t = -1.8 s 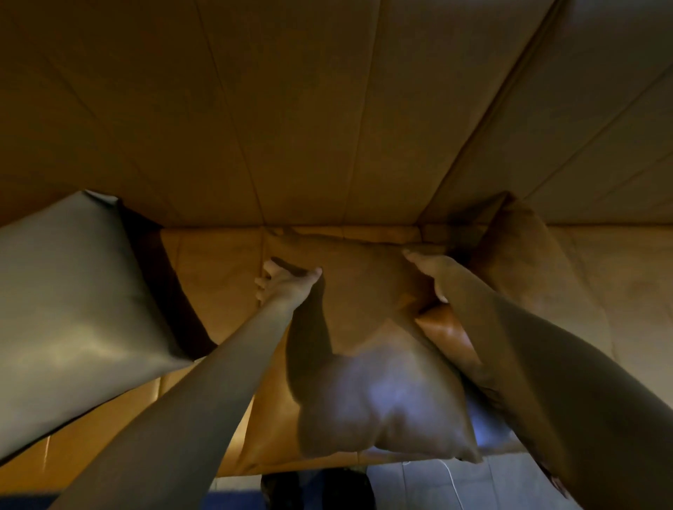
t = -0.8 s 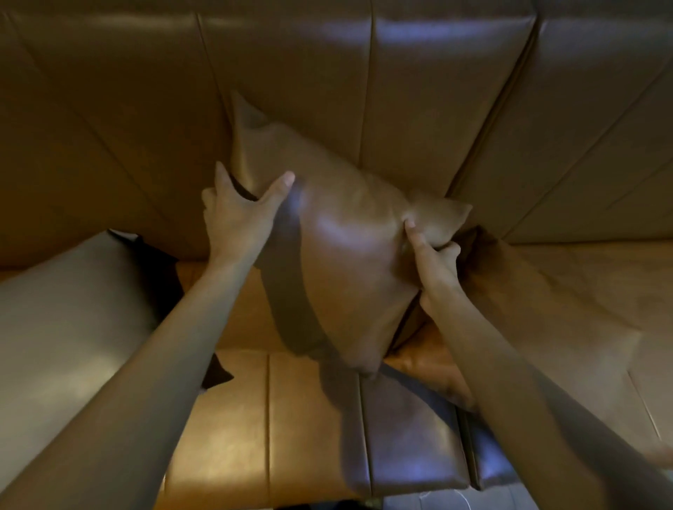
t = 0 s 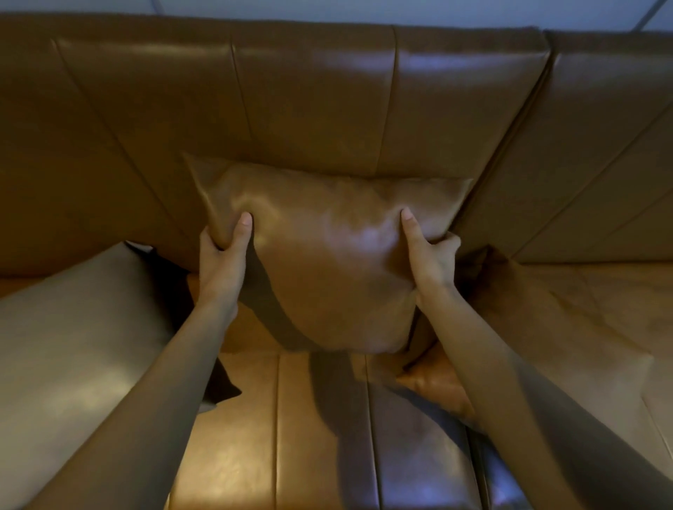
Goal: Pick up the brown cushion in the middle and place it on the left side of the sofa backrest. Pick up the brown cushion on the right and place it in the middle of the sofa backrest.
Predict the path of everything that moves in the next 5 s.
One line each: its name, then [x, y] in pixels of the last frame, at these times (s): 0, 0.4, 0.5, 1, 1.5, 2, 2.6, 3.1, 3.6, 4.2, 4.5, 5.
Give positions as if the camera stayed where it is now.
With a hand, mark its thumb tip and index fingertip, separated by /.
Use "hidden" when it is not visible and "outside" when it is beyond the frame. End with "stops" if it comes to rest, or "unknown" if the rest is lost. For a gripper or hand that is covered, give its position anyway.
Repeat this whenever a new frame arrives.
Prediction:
brown leather cushion: [328, 258] [267, 234] [273, 249] [302, 270] [301, 272] [311, 269] [303, 265] stops
tan wrinkled leather cushion: [531, 363] [531, 363] [531, 363] [531, 363] [531, 363] [531, 363] [531, 363] [546, 382] [563, 300] [500, 265] [491, 260] [489, 262]
left hand: [251, 206]/[219, 210] [367, 170]/[319, 127] [378, 195]/[339, 151] [269, 173]/[236, 161] [233, 199]/[162, 210] [251, 203]/[182, 208] [469, 345]/[450, 346] [494, 352]/[453, 333] [575, 270]/[554, 233] [477, 224]/[435, 202] [487, 227]/[422, 224] [488, 226]/[425, 216]
right hand: [409, 213]/[442, 234] [392, 275]/[372, 302] [382, 295]/[355, 314] [406, 227]/[414, 246] [374, 192]/[404, 206] [395, 192]/[418, 205] [525, 299]/[547, 292] [524, 317]/[561, 305] [645, 286]/[649, 299] [589, 239]/[603, 255] [589, 224]/[615, 245] [605, 224]/[604, 239]

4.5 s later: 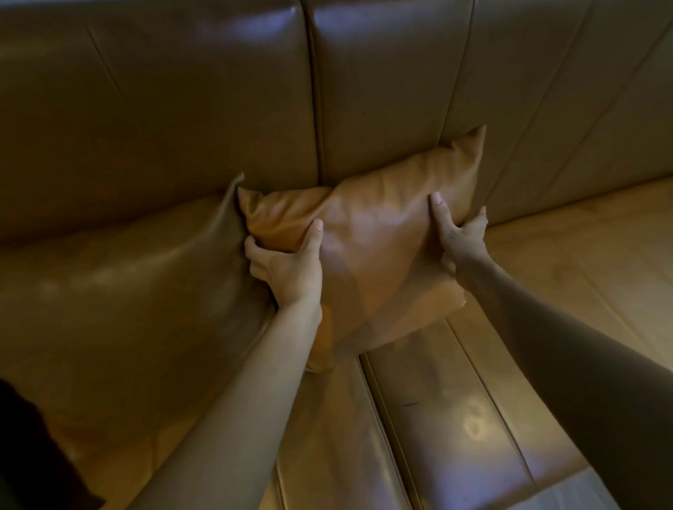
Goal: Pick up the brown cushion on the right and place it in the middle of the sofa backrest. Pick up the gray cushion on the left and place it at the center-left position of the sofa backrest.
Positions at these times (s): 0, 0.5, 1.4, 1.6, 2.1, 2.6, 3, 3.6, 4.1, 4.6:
tan wrinkled leather cushion: [373, 252] [380, 254] [403, 257] [403, 257] [403, 257] hidden hidden hidden hidden hidden
left hand: [319, 223]/[256, 236] [324, 221]/[262, 226] [162, 225]/[117, 206] [161, 249]/[123, 225] outside outside outside outside outside outside
right hand: [431, 193]/[477, 207] [445, 188]/[465, 203] [277, 200]/[294, 161] [188, 233]/[189, 196] outside outside outside outside outside outside

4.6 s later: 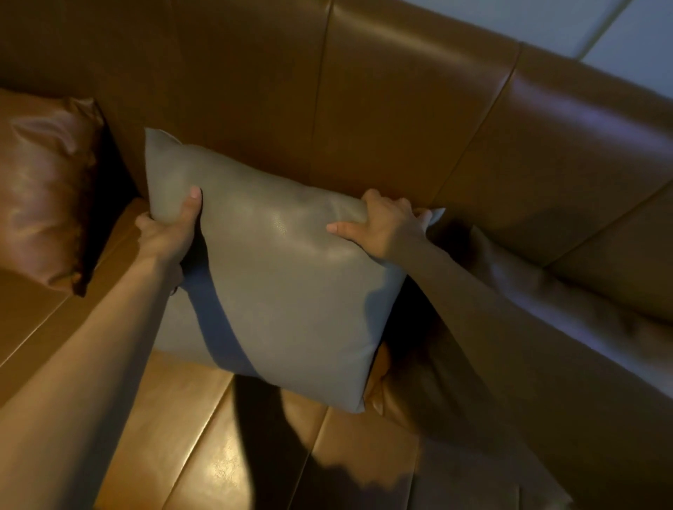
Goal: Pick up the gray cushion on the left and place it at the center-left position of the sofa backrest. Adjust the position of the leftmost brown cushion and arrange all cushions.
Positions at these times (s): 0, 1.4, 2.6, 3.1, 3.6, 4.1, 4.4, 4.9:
gray leather cushion: [276, 271] [309, 272] [322, 271] stops
orange-brown leather cushion: [37, 189] [37, 189] [37, 189] [2, 188] [12, 176] [94, 195] stops
left hand: [196, 186]/[148, 212] [344, 233]/[320, 180] outside outside outside [63, 243]/[61, 251] [43, 237]/[59, 257] [45, 235]/[81, 255]
right hand: [330, 220]/[361, 215] [345, 252]/[367, 198] [65, 153]/[74, 160] [32, 124]/[94, 138] [41, 123]/[93, 128] [127, 147]/[174, 156] [121, 121]/[150, 105] [85, 125]/[123, 119]

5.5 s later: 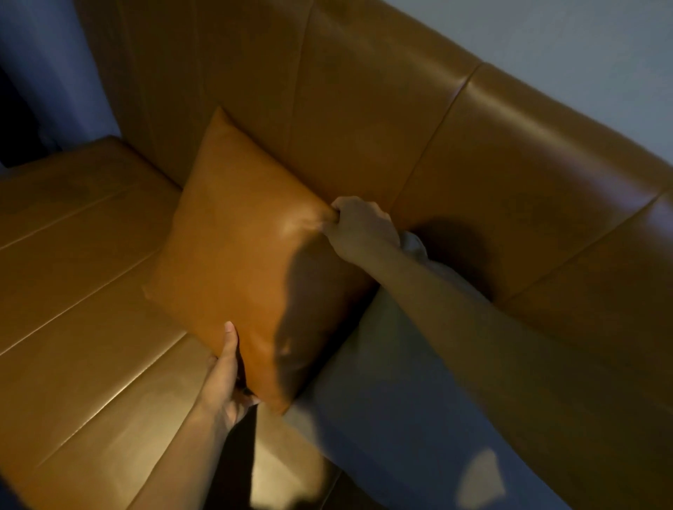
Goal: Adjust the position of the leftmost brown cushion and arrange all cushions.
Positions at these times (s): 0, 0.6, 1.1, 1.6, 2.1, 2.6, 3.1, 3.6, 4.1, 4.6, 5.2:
gray leather cushion: [442, 394] [442, 394] [442, 394] [442, 394] [419, 409] [421, 411] [435, 411] [436, 404] [463, 409] stops
orange-brown leather cushion: [263, 261] [261, 259] [253, 256] [247, 267] stops
left hand: [234, 323]/[248, 332] [232, 324]/[246, 331] [237, 313]/[226, 327] [534, 307]/[512, 268] [517, 415]/[520, 316] [525, 410]/[524, 330] [550, 406]/[557, 336] [557, 396]/[547, 338] outside outside outside
right hand: [320, 220]/[329, 216] [326, 208]/[330, 211] [341, 204]/[337, 195] [518, 306]/[511, 297] [575, 460]/[591, 374] [577, 452]/[600, 387] [594, 446]/[624, 387] [592, 434]/[608, 386] outside outside outside

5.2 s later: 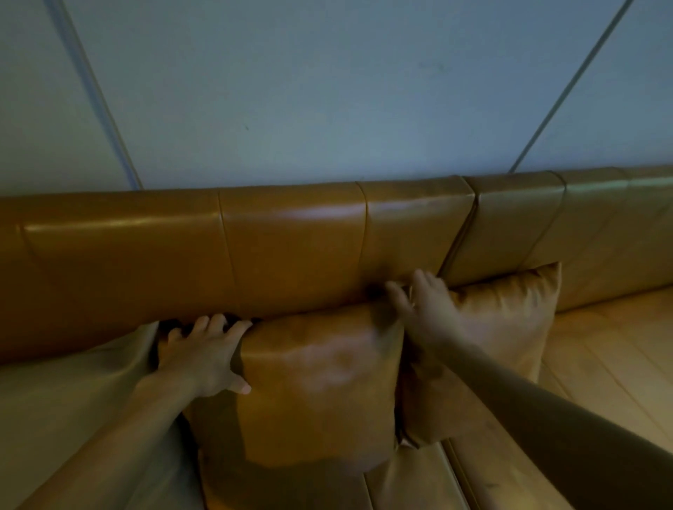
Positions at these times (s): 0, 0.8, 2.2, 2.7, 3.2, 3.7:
left hand: [255, 382]/[249, 315] [332, 377]/[319, 304] [333, 372]/[319, 304] [333, 373]/[319, 305] [198, 336]/[167, 314] [182, 360]/[139, 322]
right hand: [394, 292]/[405, 290] [432, 355]/[450, 302] [430, 349]/[437, 310] [428, 340]/[441, 299] [303, 364]/[301, 314] [293, 374]/[294, 318]

